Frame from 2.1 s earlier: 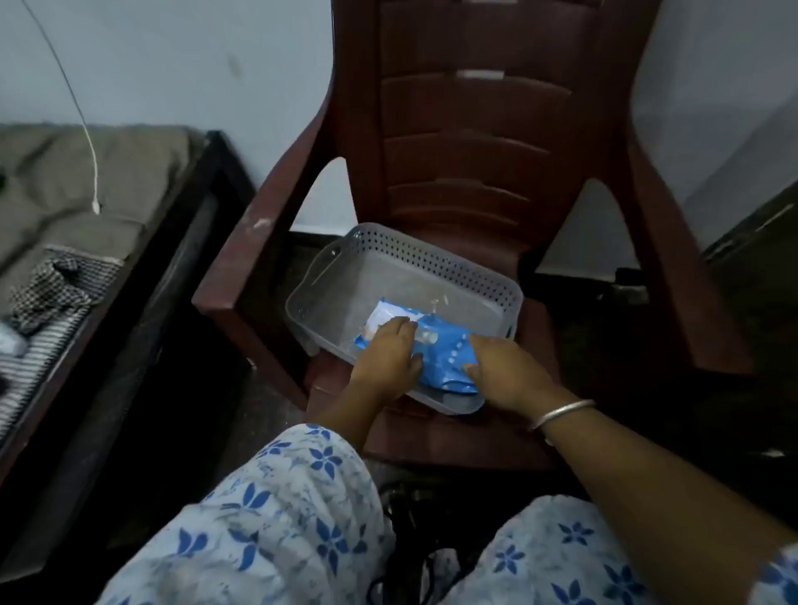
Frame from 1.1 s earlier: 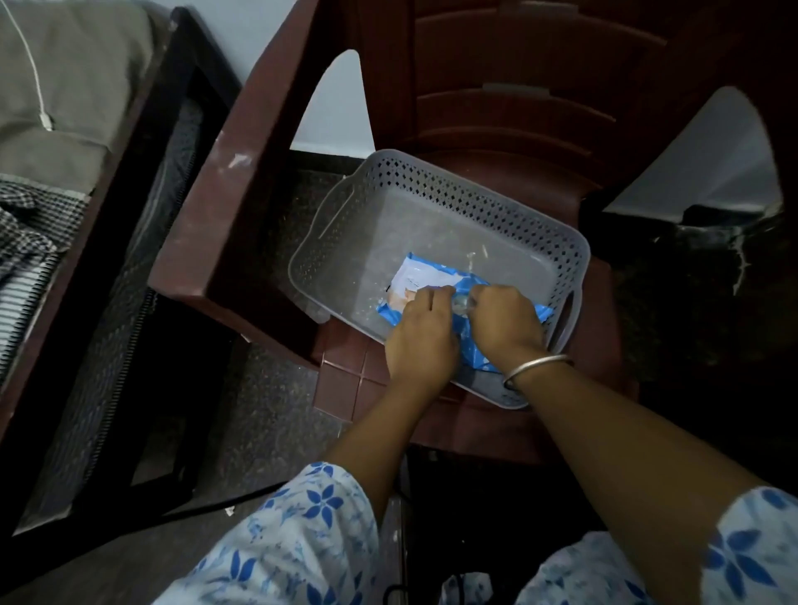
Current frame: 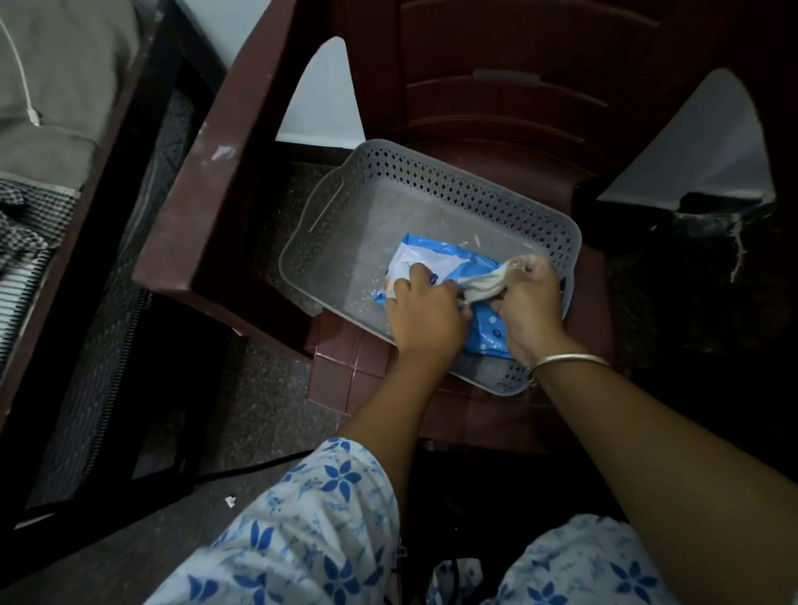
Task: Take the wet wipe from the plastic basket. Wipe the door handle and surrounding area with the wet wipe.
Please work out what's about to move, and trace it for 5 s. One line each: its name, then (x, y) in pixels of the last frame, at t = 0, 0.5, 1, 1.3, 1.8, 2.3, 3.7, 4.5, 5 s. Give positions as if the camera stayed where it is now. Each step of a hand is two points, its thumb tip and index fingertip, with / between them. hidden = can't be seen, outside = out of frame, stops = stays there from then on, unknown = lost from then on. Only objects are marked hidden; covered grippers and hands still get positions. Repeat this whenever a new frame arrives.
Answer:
white wet wipe: (490, 282) (514, 271) (665, 243) outside hidden hidden hidden hidden hidden
blue wet wipes packet: (454, 293) (455, 299) (484, 311) (484, 311) hidden hidden hidden hidden hidden
left hand: (464, 302)/(450, 290) (469, 279)/(479, 271) (656, 256)/(662, 243) outside unknown
right hand: (511, 265)/(505, 265) (547, 244)/(548, 228) (679, 241)/(705, 190) unknown

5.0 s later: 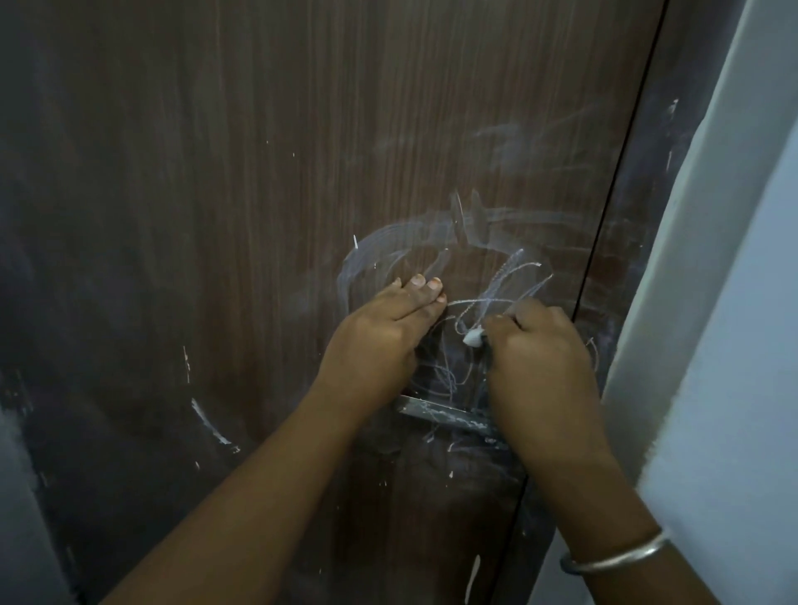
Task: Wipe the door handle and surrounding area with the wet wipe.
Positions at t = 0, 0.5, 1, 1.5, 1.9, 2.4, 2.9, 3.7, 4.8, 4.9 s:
white wet wipe: (476, 337) (471, 336) (507, 332) (495, 333) (539, 336) (541, 359) (532, 400) (524, 421) (480, 459) (469, 452)
left hand: (404, 322)/(432, 298) (399, 335)/(428, 301) (396, 340)/(429, 300) (410, 331)/(447, 280) (412, 334)/(449, 280) (413, 334)/(452, 277) (406, 340)/(448, 282) (417, 347)/(440, 288) stops
right hand: (510, 367)/(501, 350) (506, 347)/(494, 345) (543, 335)/(528, 330) (535, 351)/(522, 348) (556, 348)/(549, 328) (554, 367)/(548, 351) (546, 406)/(547, 384) (535, 435)/(538, 415) (473, 451)/(479, 449) (463, 448)/(468, 445)

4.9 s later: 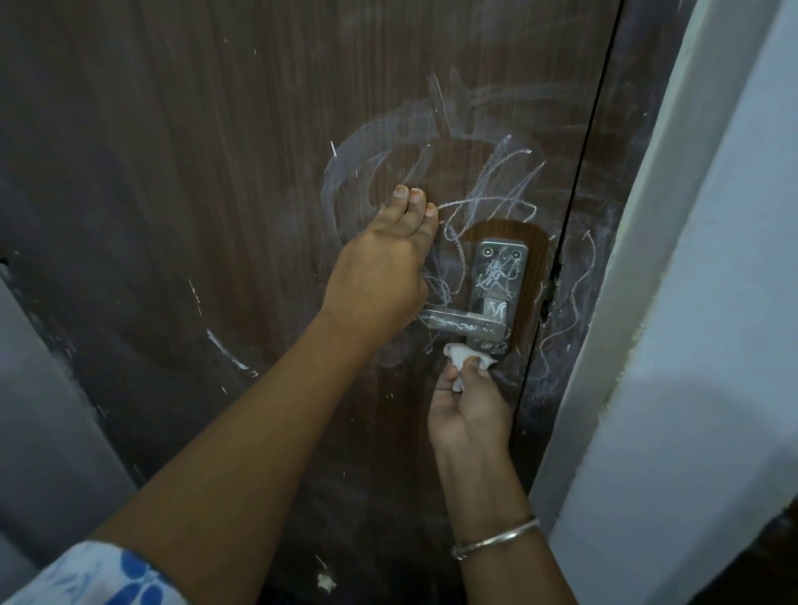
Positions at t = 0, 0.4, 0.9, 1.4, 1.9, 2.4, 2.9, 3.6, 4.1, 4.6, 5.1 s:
white wet wipe: (466, 359) (449, 362) (436, 339) (468, 237) (466, 261) (461, 279) hidden hidden (437, 335) (488, 411) (526, 265)
left hand: (401, 254)/(427, 193) (403, 261)/(423, 199) (432, 347)/(451, 315) (465, 228)/(463, 225) (467, 253)/(461, 256) (468, 274)/(461, 273) (460, 286)/(451, 274) (445, 257)/(443, 276) (384, 293)/(417, 293) (363, 319)/(399, 280) (367, 345)/(379, 310)
right hand: (461, 356)/(465, 352) (448, 365)/(448, 356) (436, 386)/(460, 350) (483, 404)/(532, 366) (472, 415)/(519, 380) (431, 412)/(448, 391) (433, 316)/(428, 317) (436, 323)/(439, 328) (438, 332)/(443, 336) (490, 400)/(502, 419) (508, 271)/(531, 235)

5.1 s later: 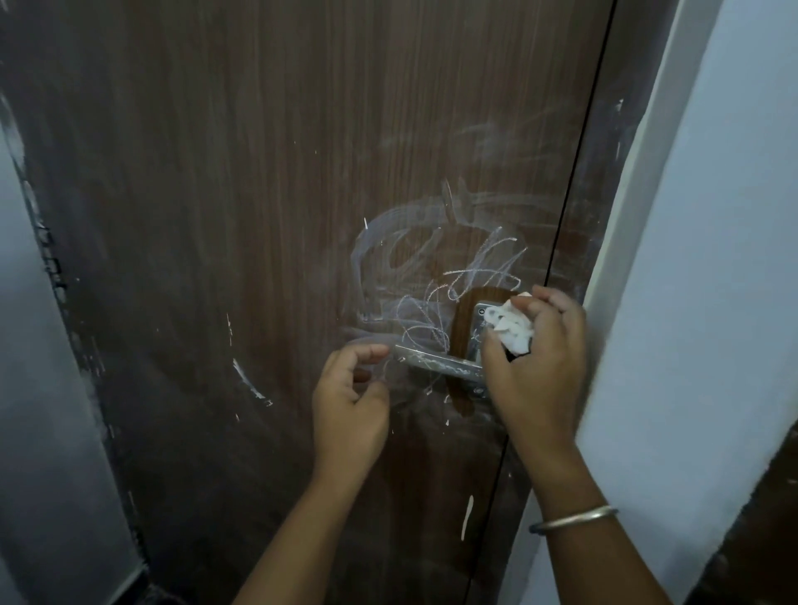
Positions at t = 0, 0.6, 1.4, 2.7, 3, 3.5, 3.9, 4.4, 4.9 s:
white wet wipe: (510, 326) (469, 314) (479, 311) (499, 316) (502, 321) (496, 325) (475, 324) (478, 323) (465, 334)
left hand: (379, 380)/(393, 352) (403, 389)/(408, 345) (408, 394)/(406, 344) (412, 400)/(392, 337) (415, 400)/(394, 339) (411, 406)/(387, 342) (416, 410)/(393, 348) (423, 409)/(396, 343) (431, 411)/(397, 345)
right hand: (496, 329)/(514, 303) (495, 323)/(484, 321) (498, 320)/(490, 320) (511, 323)/(508, 319) (518, 330)/(513, 321) (508, 336)/(504, 339) (493, 334)/(486, 335) (502, 334)/(495, 337) (490, 340)/(482, 344)

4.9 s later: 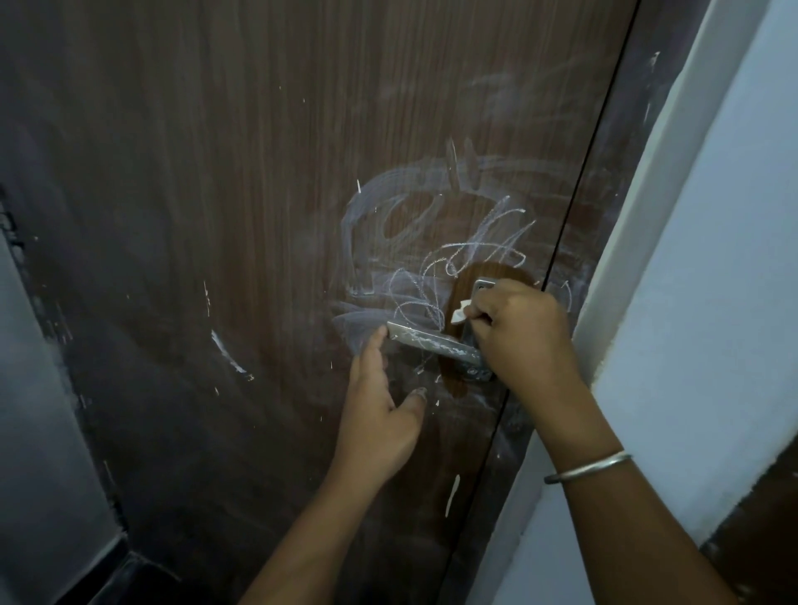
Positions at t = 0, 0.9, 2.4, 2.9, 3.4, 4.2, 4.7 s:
white wet wipe: (463, 312) (465, 324) (487, 313) (502, 326) (499, 337) (438, 380) (460, 327)
left hand: (423, 392)/(389, 321) (416, 388)/(375, 318) (423, 400)/(375, 327) (430, 412)/(384, 337) (434, 414)/(391, 342) (448, 395)/(441, 376) (466, 344)/(460, 321)
right hand: (489, 319)/(480, 323) (489, 311)/(477, 313) (504, 319)/(498, 314) (510, 333)/(513, 320) (502, 344)/(502, 343) (445, 402)/(452, 390) (438, 525)/(454, 509)

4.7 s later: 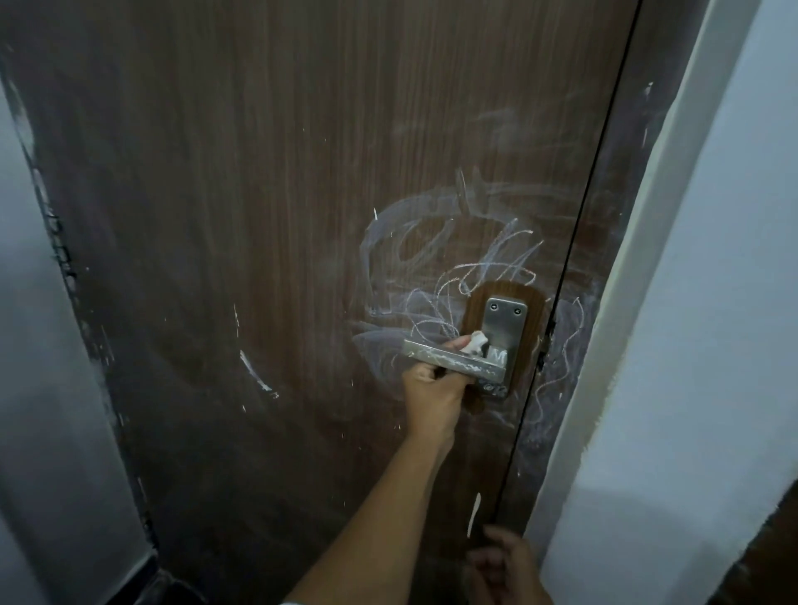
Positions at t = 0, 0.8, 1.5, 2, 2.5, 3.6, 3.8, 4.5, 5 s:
white wet wipe: (475, 344) (460, 367) (462, 387) (464, 390) (471, 389) (494, 395) (494, 394) (495, 391) (495, 401)
left hand: (481, 361)/(475, 339) (477, 371)/(477, 373) (466, 394)/(465, 380) (438, 412)/(438, 378) (439, 415)/(430, 379) (433, 394)/(396, 323) (431, 395)/(404, 320) (413, 424)/(407, 324) (408, 428)/(407, 325)
right hand: (460, 544)/(475, 528) (457, 459)/(471, 429) (476, 409)/(475, 395) (468, 376)/(480, 379) (470, 375)/(484, 370) (491, 388)/(504, 393) (492, 387)/(501, 393) (488, 387)/(495, 393) (492, 402)/(495, 405)

